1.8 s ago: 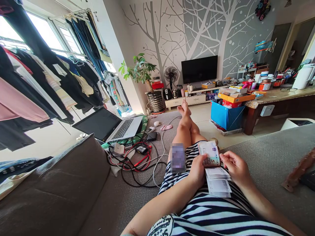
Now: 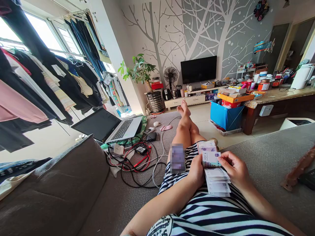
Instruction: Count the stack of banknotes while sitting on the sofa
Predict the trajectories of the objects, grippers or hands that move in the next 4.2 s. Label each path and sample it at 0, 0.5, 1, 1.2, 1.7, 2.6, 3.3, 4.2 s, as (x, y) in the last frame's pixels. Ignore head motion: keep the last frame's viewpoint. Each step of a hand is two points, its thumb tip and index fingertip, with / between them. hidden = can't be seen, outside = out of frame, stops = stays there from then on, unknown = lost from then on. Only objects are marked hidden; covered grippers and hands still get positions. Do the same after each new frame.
right hand: (218, 157)/(219, 163) (218, 159)/(217, 164) (222, 159)/(219, 169) (223, 157)/(223, 168) (219, 156)/(221, 164) (219, 160)/(220, 170) (221, 157)/(222, 169) (217, 156)/(217, 164)

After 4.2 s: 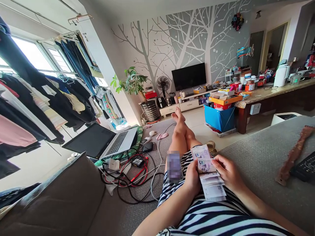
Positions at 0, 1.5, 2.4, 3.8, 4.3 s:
right hand: (211, 160)/(212, 168) (213, 156)/(217, 165) (211, 158)/(213, 159) (214, 161)/(215, 170) (211, 158)/(215, 167)

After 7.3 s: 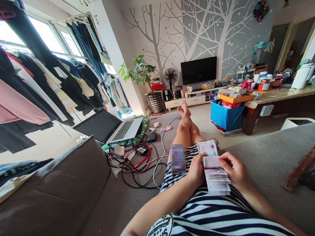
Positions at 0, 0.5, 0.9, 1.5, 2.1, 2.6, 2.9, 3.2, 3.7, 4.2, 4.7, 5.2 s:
left hand: (207, 153)/(211, 154) (208, 153)/(211, 154) (207, 153)/(210, 155) (207, 154)/(210, 154) (209, 154)/(211, 154) (207, 153)/(211, 155) (207, 153)/(210, 155) (207, 153)/(210, 155) (207, 152)/(209, 156) (208, 153)/(211, 154) (207, 153)/(210, 154) (212, 158)/(211, 155)
right hand: (218, 159)/(220, 166) (218, 158)/(218, 164) (217, 159)/(220, 162) (224, 160)/(220, 170) (218, 155)/(221, 163) (219, 157)/(218, 162) (220, 157)/(220, 164) (220, 157)/(220, 165) (220, 158)/(220, 165) (219, 157)/(217, 164) (225, 157)/(218, 166) (218, 154)/(222, 164)

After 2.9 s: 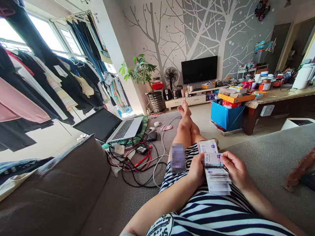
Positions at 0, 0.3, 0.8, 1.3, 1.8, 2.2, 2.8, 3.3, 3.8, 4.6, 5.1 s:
left hand: (208, 153)/(211, 155) (207, 152)/(211, 155) (207, 152)/(209, 155) (208, 152)/(211, 154) (207, 153)/(210, 154) (212, 158)/(211, 155) (208, 154)/(211, 156) (208, 153)/(210, 157) (208, 154)/(209, 158) (207, 154)/(210, 157) (210, 156)/(212, 154)

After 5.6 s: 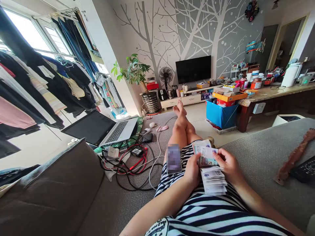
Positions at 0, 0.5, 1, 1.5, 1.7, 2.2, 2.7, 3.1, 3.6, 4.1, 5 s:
left hand: (202, 152)/(206, 153) (203, 153)/(207, 154) (202, 152)/(205, 155) (202, 152)/(203, 154) (204, 154)/(205, 154) (201, 152)/(205, 154) (202, 154)/(204, 155) (204, 154)/(205, 154) (207, 156)/(207, 153) (202, 152)/(204, 156) (201, 151)/(207, 153)
right hand: (212, 153)/(215, 160) (214, 156)/(213, 160) (215, 155)/(215, 163) (220, 154)/(214, 163) (213, 153)/(215, 158) (214, 156)/(216, 164) (215, 158)/(216, 168) (213, 156)/(218, 166) (213, 153)/(216, 159) (216, 155)/(216, 164) (215, 156)/(216, 164)

